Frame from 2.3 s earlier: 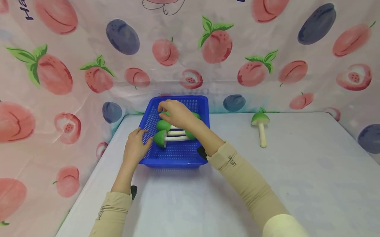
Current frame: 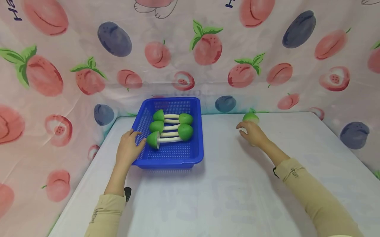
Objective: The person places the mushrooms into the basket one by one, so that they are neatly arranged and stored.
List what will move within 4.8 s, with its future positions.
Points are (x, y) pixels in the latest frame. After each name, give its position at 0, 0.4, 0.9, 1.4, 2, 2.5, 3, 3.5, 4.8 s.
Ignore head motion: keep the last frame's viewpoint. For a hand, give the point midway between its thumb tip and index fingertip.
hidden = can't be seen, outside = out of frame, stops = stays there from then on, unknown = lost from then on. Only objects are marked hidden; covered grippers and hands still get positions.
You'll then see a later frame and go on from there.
green-capped toy mushroom with white stem: (252, 126) (252, 126) (252, 126) (252, 126) (251, 127) (252, 128) (253, 126) (248, 127) (233, 135)
right hand: (239, 130) (244, 128) (248, 119) (246, 117) (245, 116) (246, 117) (248, 115) (247, 116) (234, 126)

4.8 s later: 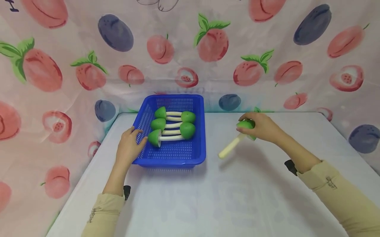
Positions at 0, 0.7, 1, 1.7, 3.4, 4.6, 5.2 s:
green-capped toy mushroom with white stem: (238, 138) (222, 136) (208, 133) (187, 135) (177, 152) (175, 149) (175, 150)
right hand: (239, 127) (225, 123) (213, 121) (194, 123) (180, 143) (180, 148) (176, 145)

